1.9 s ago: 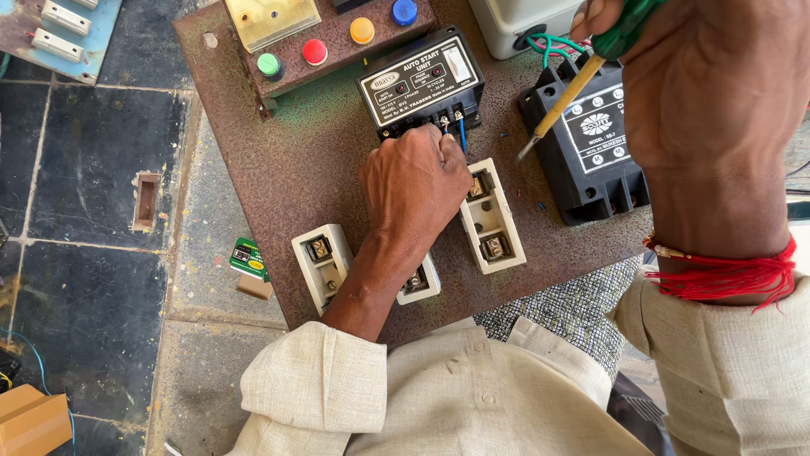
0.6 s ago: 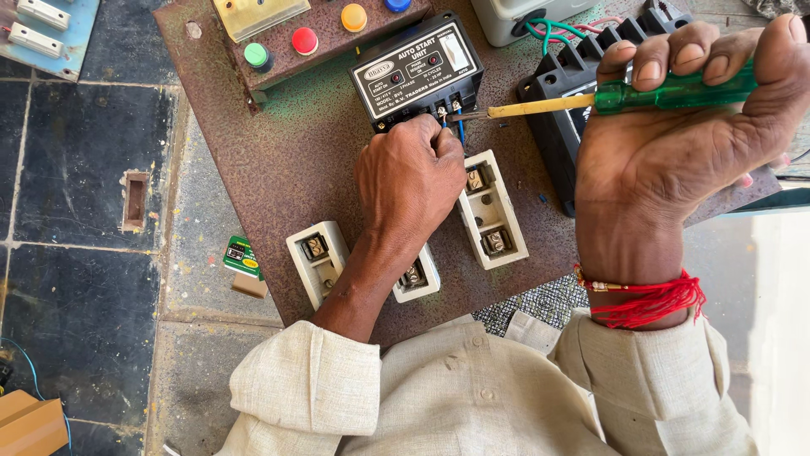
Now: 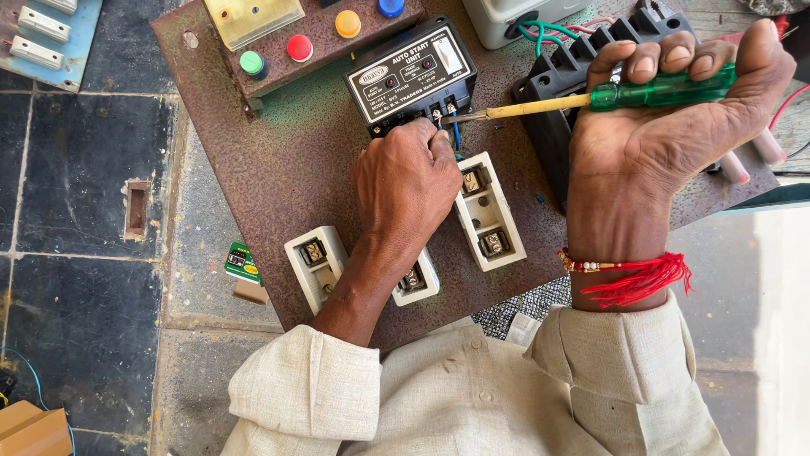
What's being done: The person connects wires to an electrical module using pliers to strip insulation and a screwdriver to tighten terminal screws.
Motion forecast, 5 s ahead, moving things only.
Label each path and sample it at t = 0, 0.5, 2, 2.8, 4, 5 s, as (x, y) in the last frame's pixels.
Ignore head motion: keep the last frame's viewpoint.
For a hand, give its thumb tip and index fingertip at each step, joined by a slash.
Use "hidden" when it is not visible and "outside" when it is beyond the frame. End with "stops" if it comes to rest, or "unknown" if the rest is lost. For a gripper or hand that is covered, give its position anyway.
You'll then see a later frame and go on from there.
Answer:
green-handled screwdriver with yellow shaft: (597, 99) (602, 37) (488, 49) (604, 46) (582, 50) (591, 100)
left hand: (445, 134)/(439, 157) (446, 135)/(438, 152) (441, 133)/(441, 147) (443, 135)/(445, 126) (441, 140)/(444, 125) (438, 145)/(448, 142)
right hand: (789, 32)/(709, 77) outside outside (473, 133)/(452, 115) (459, 135)/(466, 124) (448, 135)/(452, 119)

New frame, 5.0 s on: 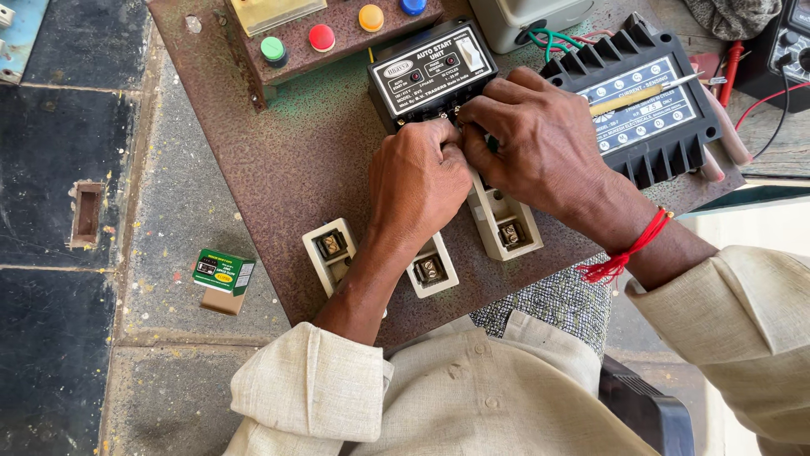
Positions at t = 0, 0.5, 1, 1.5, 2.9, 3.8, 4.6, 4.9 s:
green-handled screwdriver with yellow shaft: (605, 108) (605, 111) (604, 110) (604, 113) (609, 131) (606, 136) (683, 117) (749, 52)
left hand: (453, 145)/(460, 143) (457, 132)/(460, 109) (455, 123)/(451, 122) (453, 122)/(446, 121) (459, 154)/(459, 147) (460, 147)/(459, 148) (468, 148)/(449, 144) (468, 146)/(460, 154)
right hand: (467, 134)/(471, 120) (468, 147)/(471, 131) (470, 145)/(469, 132) (470, 143)/(474, 133) (474, 137)/(468, 133) (474, 134)/(477, 138) (510, 72)/(517, 80) outside/(786, 11)

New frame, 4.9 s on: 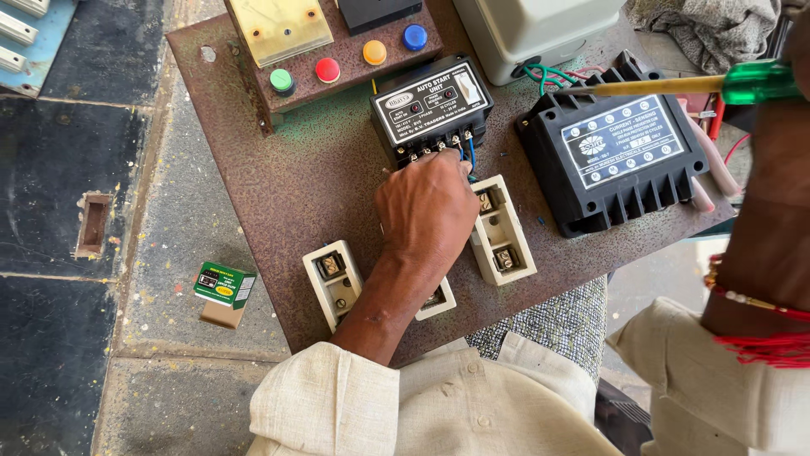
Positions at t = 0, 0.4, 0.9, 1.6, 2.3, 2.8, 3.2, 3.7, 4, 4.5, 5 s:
green-handled screwdriver with yellow shaft: (721, 84) (633, 139) (635, 139) (611, 145) (528, 37) (521, 58) (533, 53) (570, 95) (611, 123) (600, 176) (582, 195)
left hand: (465, 165)/(458, 172) (466, 153)/(461, 167) (463, 156)/(458, 167) (458, 155)/(454, 164) (454, 151)/(448, 161) (458, 154)/(447, 168) stops
right hand: (796, 12)/(754, 48) (804, 109)/(741, 147) (660, 139)/(670, 131) (620, 153)/(637, 139) (513, 35)/outside (496, 46)/outside (520, 75)/outside (575, 91)/(604, 69) (628, 117)/(671, 112) (616, 181)/(664, 181) (607, 215)/(634, 200)

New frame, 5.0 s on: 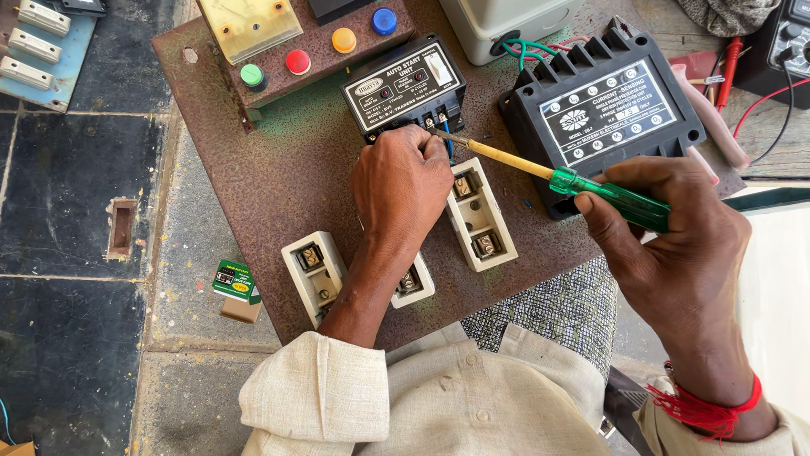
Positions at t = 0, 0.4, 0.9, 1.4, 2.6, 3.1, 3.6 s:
green-handled screwdriver with yellow shaft: (559, 179) (547, 186) (544, 187) (564, 187) (581, 145) (589, 138) (588, 80)
right hand: (586, 199)/(615, 180) (573, 211)/(583, 198) (566, 213)/(582, 197) (590, 211)/(607, 195) (585, 164)/(647, 143) (612, 126)/(671, 105) (622, 66)/(691, 39)

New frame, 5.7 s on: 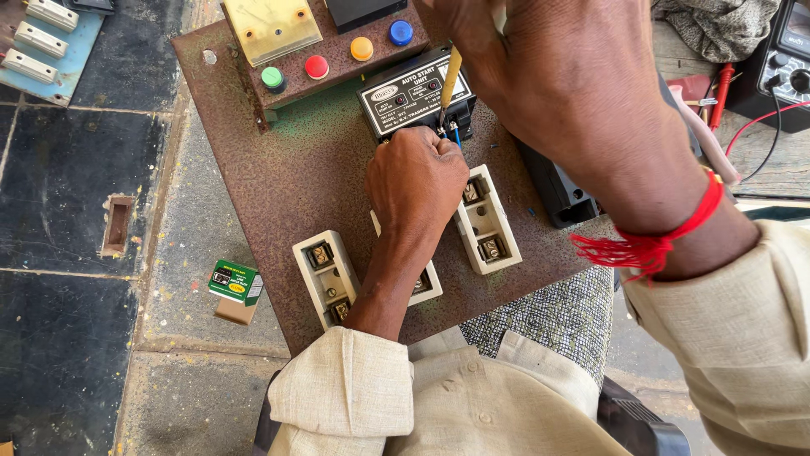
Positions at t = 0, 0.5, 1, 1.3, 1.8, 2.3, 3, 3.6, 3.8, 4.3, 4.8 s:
green-handled screwdriver with yellow shaft: (454, 61) (469, 52) (456, 51) (448, 50) (462, 35) (450, 25) (421, 33) (439, 16) (420, 23) (422, 87) outside
left hand: (449, 140)/(444, 168) (449, 138)/(445, 165) (448, 138)/(443, 165) (448, 137)/(443, 162) (449, 137)/(444, 162) (447, 138)/(442, 159) (445, 139)/(442, 158) (423, 124)/(427, 122) (451, 98)/(438, 78) (456, 122)/(456, 92) (463, 124)/(460, 99)
right hand: (466, 7)/(475, 2) (482, 23)/(491, 22) unknown

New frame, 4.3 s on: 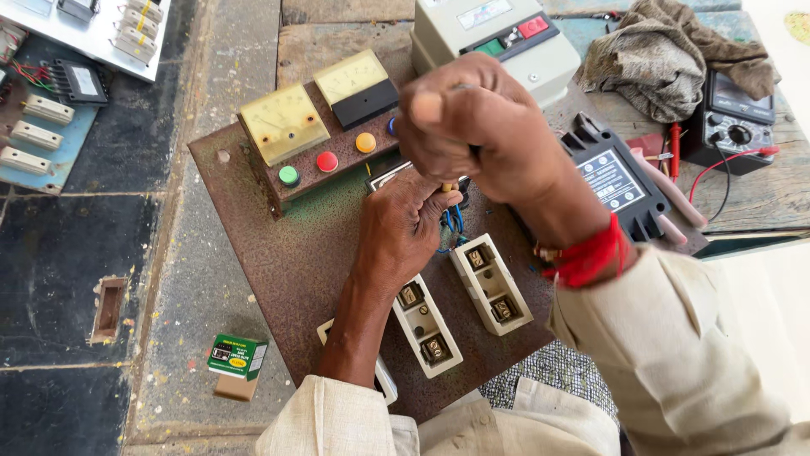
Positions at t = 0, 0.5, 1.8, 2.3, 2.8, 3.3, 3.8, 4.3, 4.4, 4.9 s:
green-handled screwdriver with yellow shaft: (448, 185) (454, 104) (454, 99) (531, 196) (578, 228) (567, 218) (550, 131) (507, 141) (504, 144) (478, 157)
left hand: (456, 194)/(455, 170) (462, 195)/(458, 174) (453, 192)/(460, 170) (443, 267)/(447, 237) (434, 248)/(443, 236) (439, 236)/(441, 233) (430, 227)/(435, 233) stops
right hand: (435, 89)/(464, 145) (432, 96)/(463, 149) (395, 47)/(409, 117) (481, 201)/(473, 187) (459, 242)/(449, 222) (447, 225)/(466, 224) (602, 26)/(572, 82) (656, 47)/(575, 104) (650, 56)/(567, 111) (551, 72)/(509, 134)

